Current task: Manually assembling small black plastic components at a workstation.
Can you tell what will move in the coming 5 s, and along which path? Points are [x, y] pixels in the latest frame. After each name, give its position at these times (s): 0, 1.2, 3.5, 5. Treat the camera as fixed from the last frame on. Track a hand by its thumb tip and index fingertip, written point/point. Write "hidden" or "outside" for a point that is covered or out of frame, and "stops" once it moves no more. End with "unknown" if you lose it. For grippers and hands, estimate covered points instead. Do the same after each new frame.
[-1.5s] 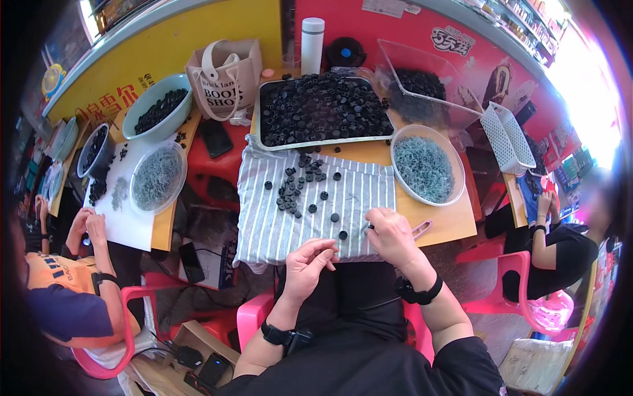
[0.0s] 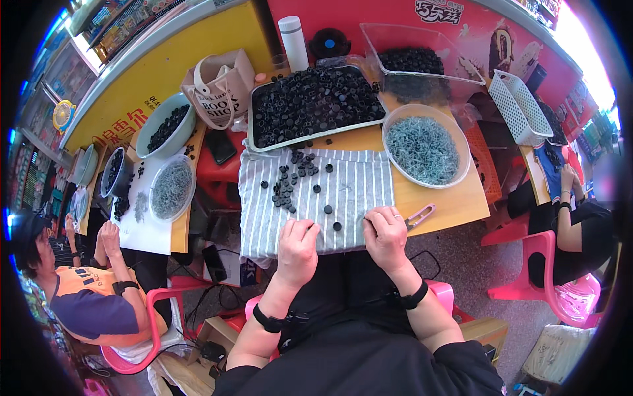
left hand: [309, 235]/[316, 226] [329, 228]/[335, 217] [346, 250]/[342, 228] [328, 237]/[325, 221]
right hand: [369, 221]/[369, 220] [344, 235]/[347, 229] [340, 242]/[349, 240] [395, 152]/[402, 143]

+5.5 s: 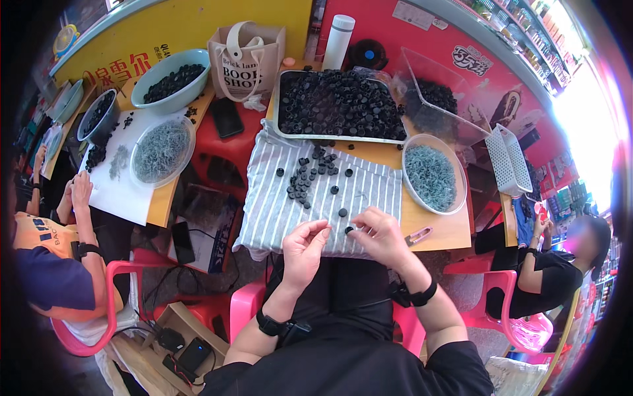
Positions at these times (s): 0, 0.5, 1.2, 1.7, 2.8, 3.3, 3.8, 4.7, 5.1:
round black plastic cap: [349, 230] [344, 246] [343, 241] [341, 237] [342, 237] [344, 237] [345, 235] [340, 235] [339, 235]
left hand: [325, 231]/[327, 222] [338, 242]/[346, 234] unknown
right hand: [353, 232]/[355, 223] [346, 249]/[346, 241] [363, 198]/[360, 194] [362, 200]/[364, 194] [342, 172]/[340, 168] [344, 170]/[342, 166] [335, 170]/[333, 167] [369, 208]/[366, 201] [373, 234]/[376, 222]

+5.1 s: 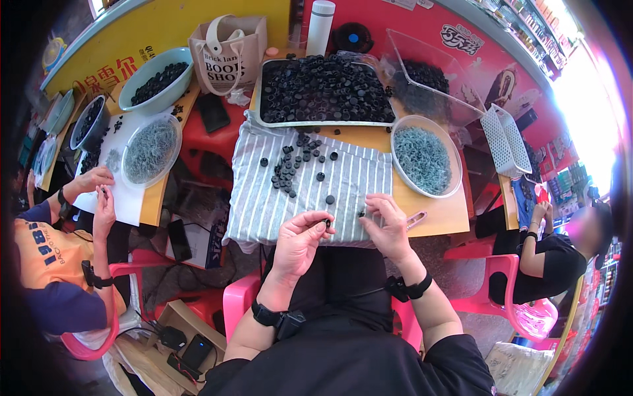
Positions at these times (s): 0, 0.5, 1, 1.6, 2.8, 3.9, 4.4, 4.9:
round black plastic cap: [327, 224] [325, 223] [326, 225] [324, 223] [324, 226] [323, 223] [341, 215] hidden
small black plastic insert: [361, 214] [352, 219] [331, 227] [326, 224] [326, 227] [324, 223] hidden hidden
left hand: [321, 226]/[326, 214] [316, 225]/[322, 213] [316, 227]/[322, 214] [315, 226]/[322, 214] [316, 228]/[324, 220] [320, 231]/[323, 214] [323, 233]/[317, 202] [331, 234]/[336, 233]
right hand: [365, 221]/[367, 208] [354, 225]/[355, 219] [334, 232]/[337, 227] [332, 235]/[331, 226] [329, 237]/[330, 231] [325, 227]/[330, 218] [344, 217]/[349, 209] [371, 167]/[371, 153]

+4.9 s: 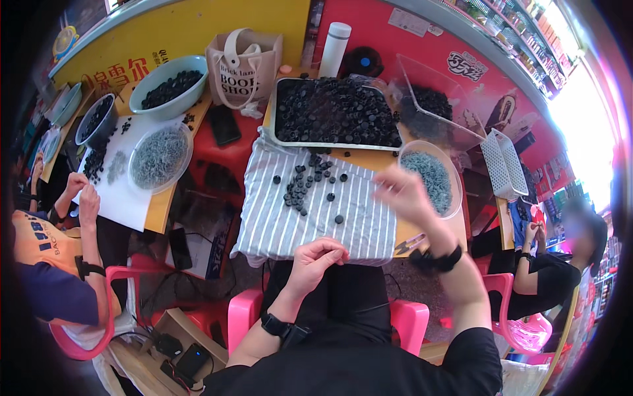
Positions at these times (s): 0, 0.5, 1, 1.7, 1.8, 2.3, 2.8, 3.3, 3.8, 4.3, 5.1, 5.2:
round black plastic cap: [338, 219] [342, 225] [346, 230] hidden hidden hidden hidden hidden hidden hidden [343, 232] [343, 232]
left hand: [338, 252]/[343, 252] [335, 243]/[340, 242] [332, 195]/[329, 184] [343, 211]/[345, 202] [347, 223]/[350, 211] [350, 222]/[349, 212] [349, 217]/[348, 216] [350, 220]/[348, 218] [350, 220]/[346, 219] [355, 222]/[349, 219] [348, 224]/[343, 222] [348, 223]/[343, 223]
right hand: [379, 190]/[379, 177] [343, 242]/[343, 239] [349, 242]/[347, 238] [362, 214]/[366, 213] [360, 214]/[364, 213] [358, 221]/[361, 218] [354, 215]/[357, 214] [357, 216]/[358, 212] [359, 216]/[359, 210] [361, 215]/[363, 212] stops

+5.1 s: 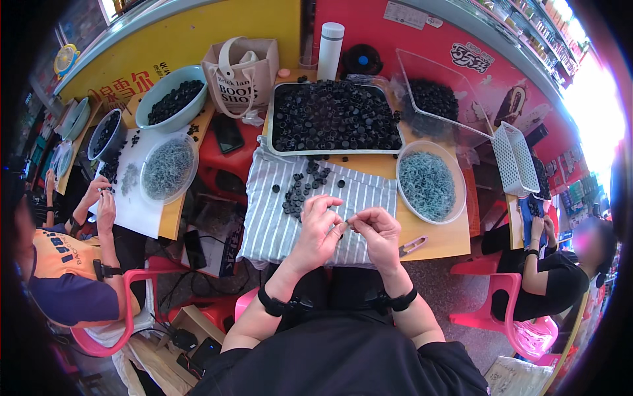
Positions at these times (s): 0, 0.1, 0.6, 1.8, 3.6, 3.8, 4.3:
small black plastic insert: hidden [348, 222] [348, 222] hidden hidden hidden [363, 226]
left hand: [345, 228]/[340, 227] [344, 228]/[339, 227] [330, 228]/[327, 218] [336, 242]/[332, 231] [341, 230]/[350, 229] [342, 226]/[351, 222] [341, 234]/[341, 227]
right hand: [354, 222]/[357, 218] [359, 220]/[360, 217] [355, 221]/[355, 220] [346, 234]/[346, 228] [347, 238]/[351, 231] [352, 231]/[355, 223] [363, 231]/[366, 226]

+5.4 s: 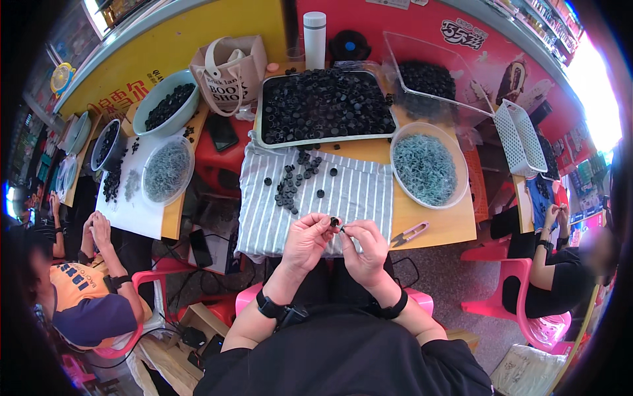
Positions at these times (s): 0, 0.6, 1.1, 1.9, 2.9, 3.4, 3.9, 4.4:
round black plastic cap: [334, 222] [335, 223] [335, 222] [334, 224] [335, 223] [335, 224] [348, 222] hidden
right hand: [344, 234]/[348, 231] [339, 230]/[341, 228] [339, 231]/[340, 228] [337, 235]/[337, 230] [336, 230]/[336, 227] [340, 227]/[341, 227] [354, 218]/[354, 214] [368, 179]/[367, 169]

